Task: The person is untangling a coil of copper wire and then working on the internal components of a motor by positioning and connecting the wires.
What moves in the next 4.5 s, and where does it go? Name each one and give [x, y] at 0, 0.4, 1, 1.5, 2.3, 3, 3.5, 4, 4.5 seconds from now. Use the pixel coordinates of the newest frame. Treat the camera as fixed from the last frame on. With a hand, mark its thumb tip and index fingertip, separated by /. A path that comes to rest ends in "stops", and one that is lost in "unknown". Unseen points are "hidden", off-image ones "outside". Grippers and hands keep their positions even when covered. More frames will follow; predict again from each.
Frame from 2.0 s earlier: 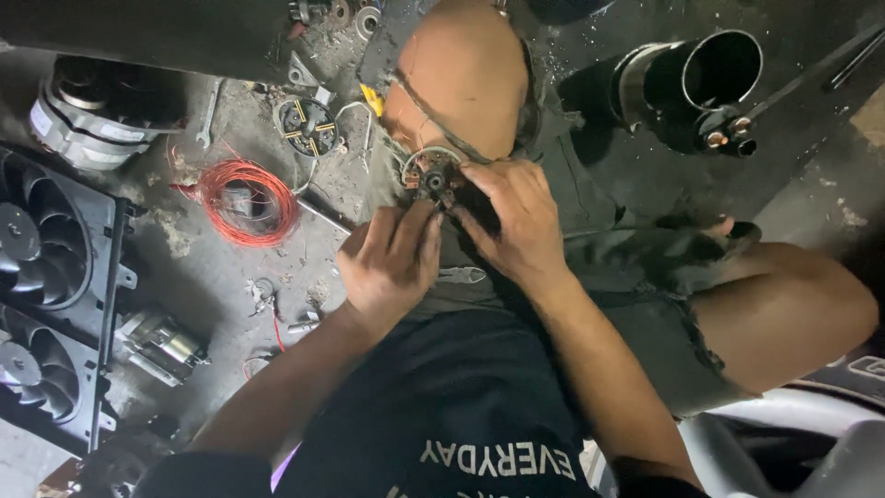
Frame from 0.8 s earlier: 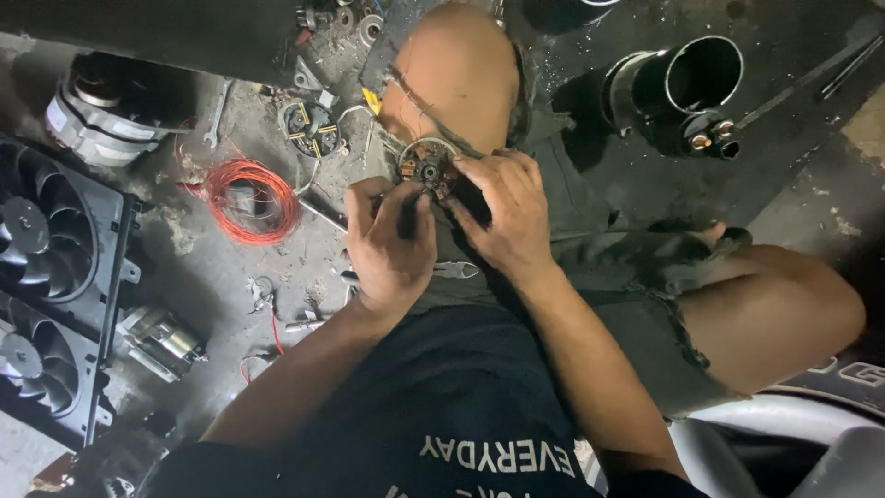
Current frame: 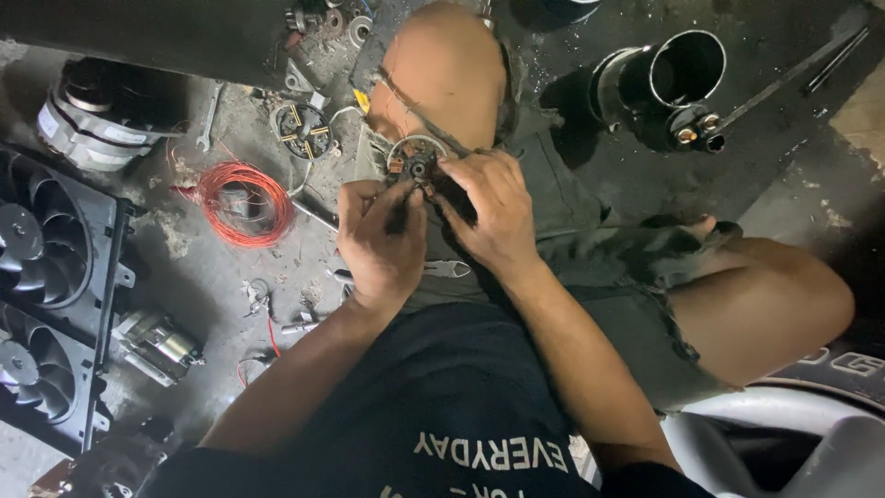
left hand: [413, 192]/[412, 187] [413, 192]/[420, 185] [414, 200]/[420, 186] [418, 200]/[420, 190] [406, 186]/[394, 170] [417, 182]/[409, 178] [413, 169]/[402, 171] [414, 172]/[395, 170] [403, 167]/[396, 138]
right hand: [433, 189]/[440, 159] [429, 189]/[432, 157] [437, 186]/[413, 174] [434, 186]/[421, 169] [442, 188]/[423, 183] [431, 187]/[426, 183] [425, 190]/[428, 179] [437, 185]/[430, 179] [437, 196]/[430, 170]

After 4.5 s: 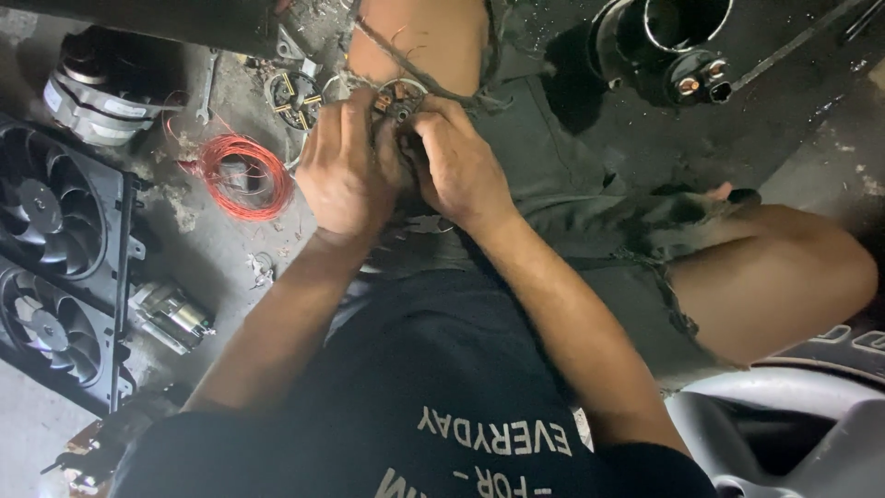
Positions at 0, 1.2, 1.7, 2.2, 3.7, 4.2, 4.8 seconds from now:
left hand: [382, 122]/[368, 88] [390, 124]/[384, 129] [379, 136]/[372, 102] [371, 135]/[389, 115] [376, 129]/[398, 98] [372, 120]/[405, 86] [400, 108]/[395, 93]
right hand: [420, 153]/[408, 122] [402, 151]/[409, 139] [408, 154]/[398, 130] [409, 153]/[404, 137] [414, 157]/[405, 136] [414, 149]/[406, 125] [410, 132]/[408, 127]

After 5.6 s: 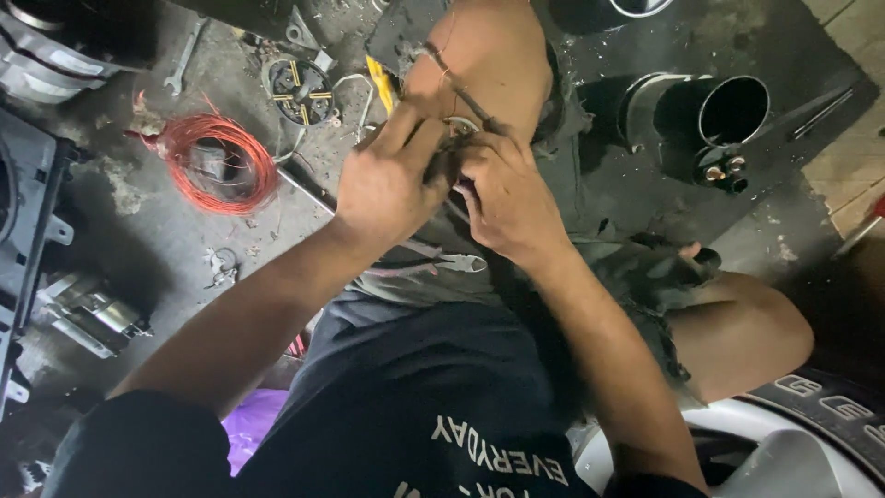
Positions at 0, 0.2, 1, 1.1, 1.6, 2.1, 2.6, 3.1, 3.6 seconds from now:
round motor brush holder assembly: [458, 141] [455, 142] [448, 149] [448, 149] [464, 151] [424, 167] stops
left hand: [441, 169]/[441, 136] [440, 166]/[441, 139] [434, 161]/[434, 145] [436, 164]/[434, 145] [448, 172]/[451, 145] [224, 166]/[222, 162] [280, 262]/[272, 265] [283, 255]/[269, 234] [341, 234]/[340, 223]
right hand: [451, 177]/[455, 171] [454, 180]/[455, 175] [448, 189]/[459, 178] [450, 192]/[459, 178] [466, 193]/[478, 181] [531, 226]/[564, 196] [539, 224]/[564, 206] [501, 218]/[529, 202] [522, 219]/[546, 204]

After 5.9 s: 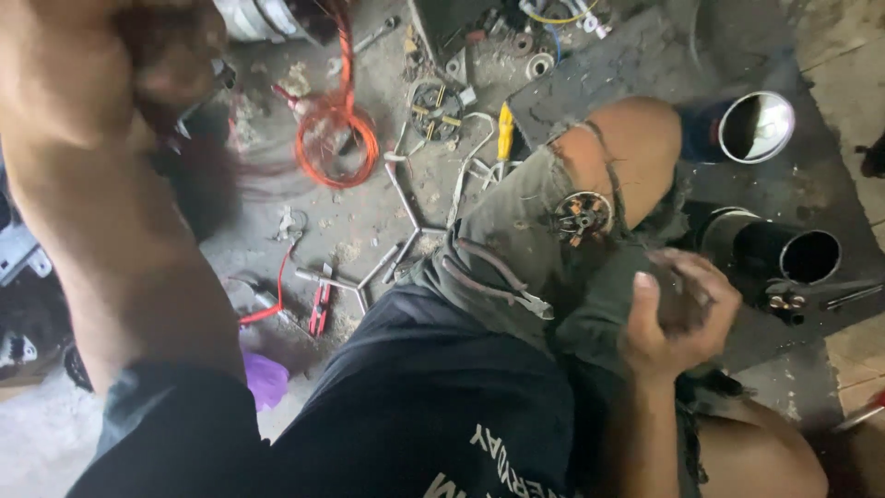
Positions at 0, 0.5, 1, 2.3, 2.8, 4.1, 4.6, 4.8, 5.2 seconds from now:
coil of copper wire: hidden [662, 241] [836, 321] [837, 346] [805, 428] [741, 409] [692, 348] stops
right hand: [646, 276]/[685, 269] [623, 290]/[658, 224] [779, 326]/[748, 285] [842, 334]/[799, 303] [784, 350]/[779, 327] [734, 325]/[693, 305] [751, 328]/[719, 308] [774, 329]/[737, 318] [764, 325]/[723, 323]

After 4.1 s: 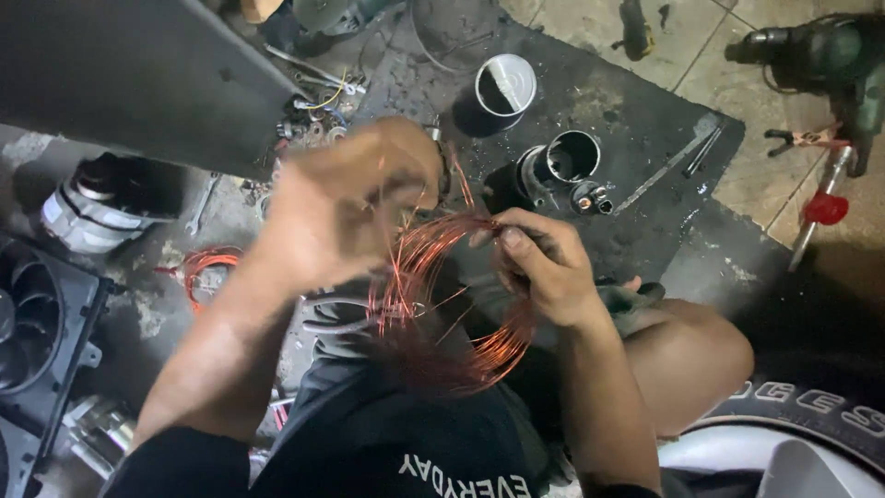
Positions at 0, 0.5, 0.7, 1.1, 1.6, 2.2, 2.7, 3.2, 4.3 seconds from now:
coil of copper wire: [454, 304] [464, 275] [465, 268] [457, 273] [450, 274] [448, 272] [444, 271] [442, 269] [437, 279]
cutting pliers with faded red handles: [359, 314] [359, 314] [359, 314] [376, 310] [347, 234] [339, 229] [345, 231] [339, 228] [286, 273]
left hand: [403, 181]/[406, 181] [213, 154]/[161, 105] [306, 257]/[293, 237] [377, 334]/[361, 299] [351, 262]/[349, 211] [356, 254]/[348, 201] [358, 258]/[351, 208] [355, 255]/[346, 202] [304, 293]/[295, 267]
right hand: [510, 234]/[483, 239] [540, 226]/[517, 225] [548, 216]/[532, 224] [538, 218]/[526, 235] [522, 221]/[505, 238] [518, 221]/[503, 237] [512, 222]/[497, 237] [512, 223]/[498, 233] [498, 248]/[497, 261]

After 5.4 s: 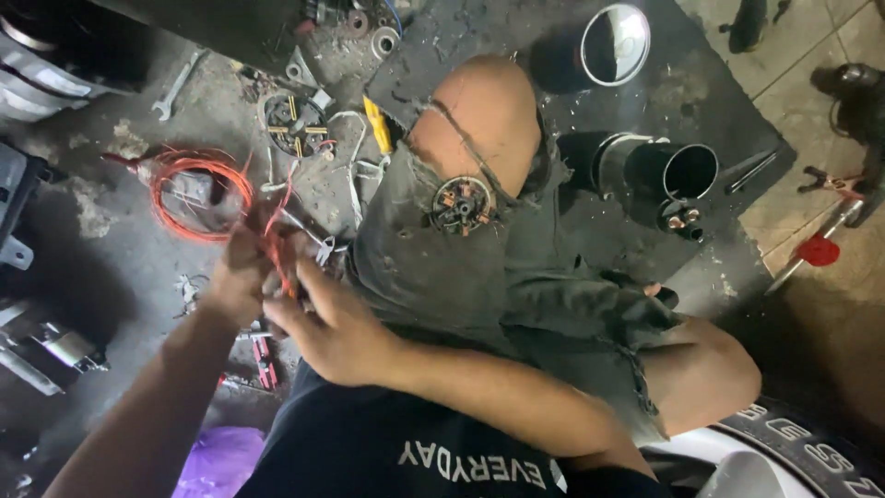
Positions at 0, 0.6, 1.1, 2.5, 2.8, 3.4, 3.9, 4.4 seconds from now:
coil of copper wire: [281, 253] [258, 299] [293, 254] stops
short piece of copper wire: hidden hidden hidden [573, 250] [562, 276] [564, 281] [582, 279] [550, 285]
left hand: [266, 234]/[276, 208] [269, 281]/[241, 249] [319, 131]/[313, 122] [561, 340]/[598, 290] [547, 298]/[598, 233] [567, 292]/[616, 240] [556, 290]/[586, 285] [542, 278]/[554, 277]
right hand: [254, 306]/[266, 280] [503, 260]/[515, 240] [507, 262]/[516, 247] [562, 252]/[562, 245] [560, 279]/[557, 264] [560, 287]/[551, 281] [591, 279]/[567, 292] [561, 274]/[555, 295]

